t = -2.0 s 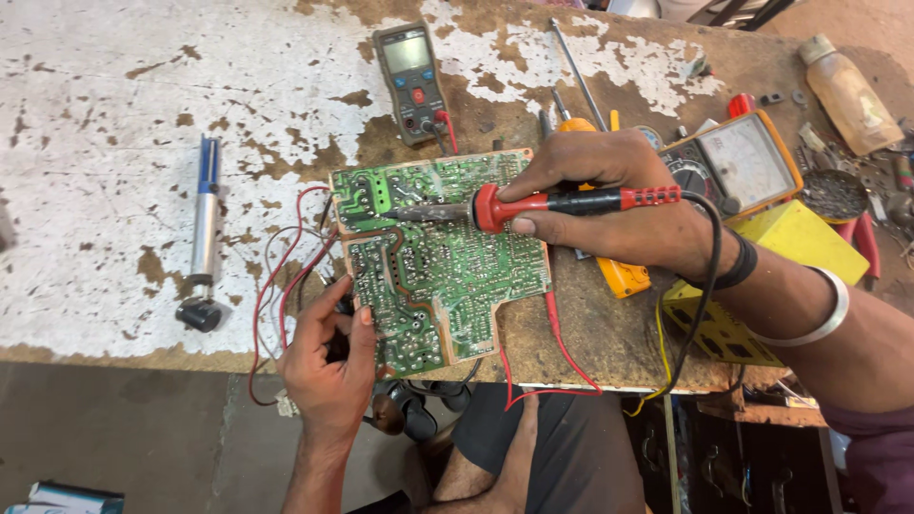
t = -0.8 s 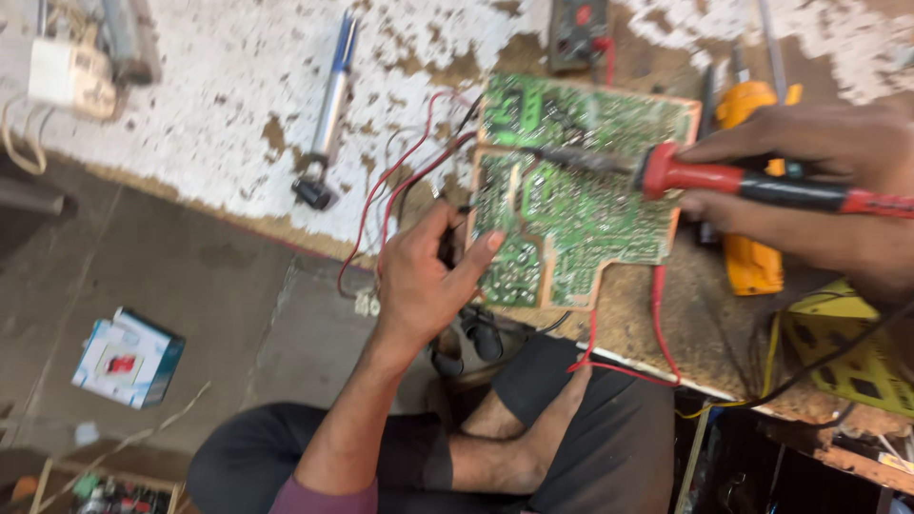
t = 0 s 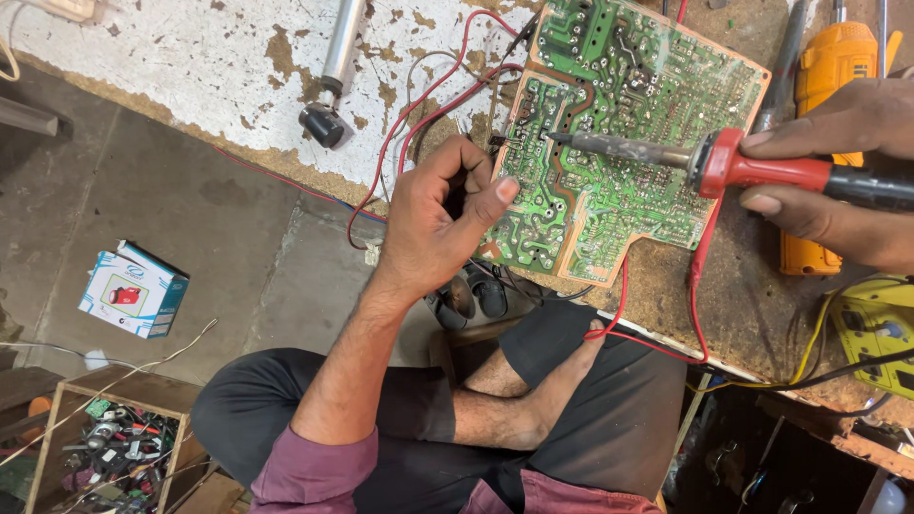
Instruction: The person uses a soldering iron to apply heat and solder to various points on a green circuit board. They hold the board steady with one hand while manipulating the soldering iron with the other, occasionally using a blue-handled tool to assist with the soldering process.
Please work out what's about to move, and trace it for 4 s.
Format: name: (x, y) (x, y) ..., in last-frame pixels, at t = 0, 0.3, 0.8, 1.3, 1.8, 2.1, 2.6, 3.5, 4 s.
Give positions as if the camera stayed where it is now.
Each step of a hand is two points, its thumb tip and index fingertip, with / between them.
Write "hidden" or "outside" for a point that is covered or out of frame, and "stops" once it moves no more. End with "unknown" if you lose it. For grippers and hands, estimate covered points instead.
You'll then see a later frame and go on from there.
red and black soldering iron: (757, 170) (757, 170) (771, 158) (758, 166) (757, 175) (755, 169) (768, 171) (795, 196) (784, 188)
blue and silver desoldering pump: (344, 31) (344, 31) (344, 31) (344, 31) (353, 2) (368, 8) outside (127, 134) (167, 171)
left hand: (516, 187)/(481, 197) (531, 223)/(485, 198) (530, 214)/(487, 191) (472, 197)/(445, 162) (334, 42)/(306, 10) (371, 37)/(337, 13) outside (25, 163)/(162, 183) (62, 201)/(198, 212)
right hand: (751, 204)/(762, 147) (755, 204)/(756, 149) (769, 183)/(749, 137) (759, 195)/(756, 152) (758, 199)/(762, 158) (756, 196)/(758, 151) (754, 208)/(747, 170) (768, 230)/(758, 182) (767, 226)/(761, 188)

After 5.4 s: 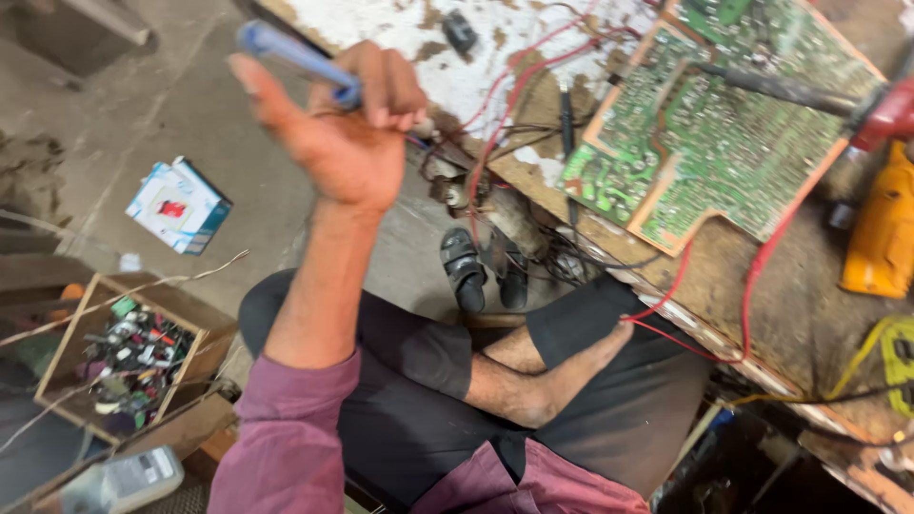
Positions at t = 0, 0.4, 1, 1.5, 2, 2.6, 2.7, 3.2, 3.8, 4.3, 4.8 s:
red and black soldering iron: hidden (888, 133) (892, 131) (899, 134) outside (913, 154) outside (899, 219) (718, 355) (659, 341) (649, 322)
green circuit board: (717, 126) (717, 126) (717, 126) (717, 126) (684, 137) (631, 161) stops
blue and silver desoldering pump: (343, 86) (324, 94) (323, 81) (463, 125) (469, 118) (377, 74) (349, 73) (430, 49) (464, 64) (459, 67) (485, 89)
left hand: (232, 79)/(369, 131) (286, 69)/(334, 111) (270, 53)/(337, 87) (515, 138)/(504, 139) (523, 127)/(517, 140) (424, 62)/(400, 54) (382, 65)/(354, 35) (459, 33)/(465, 32) (449, 72)/(489, 80) (398, 21)/(451, 57) (456, 18)/(483, 87)

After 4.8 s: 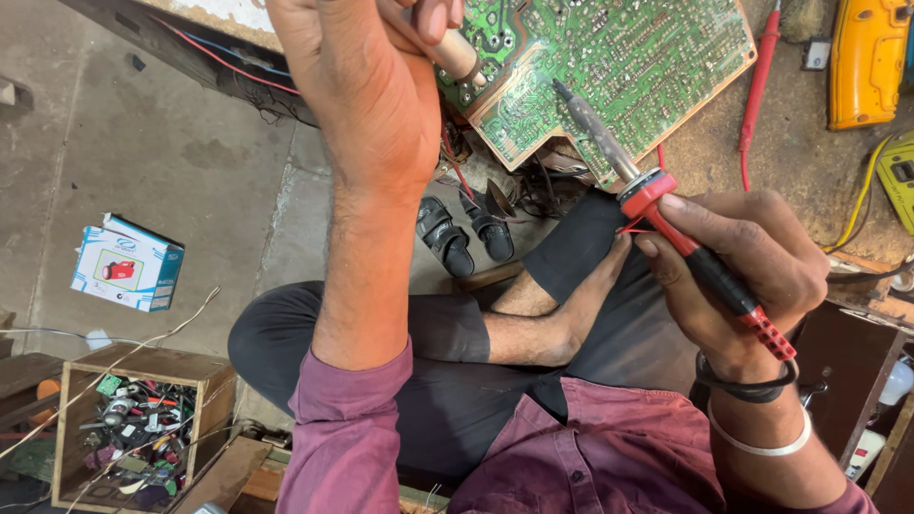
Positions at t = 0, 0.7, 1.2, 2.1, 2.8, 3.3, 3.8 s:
red and black soldering iron: (667, 224) (691, 221) (655, 219) (666, 220) (649, 238) stops
blue and silver desoldering pump: (407, 17) (436, 28) (459, 42) (495, 54) (502, 47) (376, 22) (360, 27)
left hand: outside/(404, 18) outside/(431, 19) outside/(454, 34) outside/(508, 51) (483, 4)/(507, 53) (182, 28)/outside (262, 8)/(362, 56)
right hand: (639, 236)/(675, 207) (659, 232)/(696, 209) (625, 237)/(660, 202) (639, 238)/(669, 194) (631, 253)/(659, 214) stops

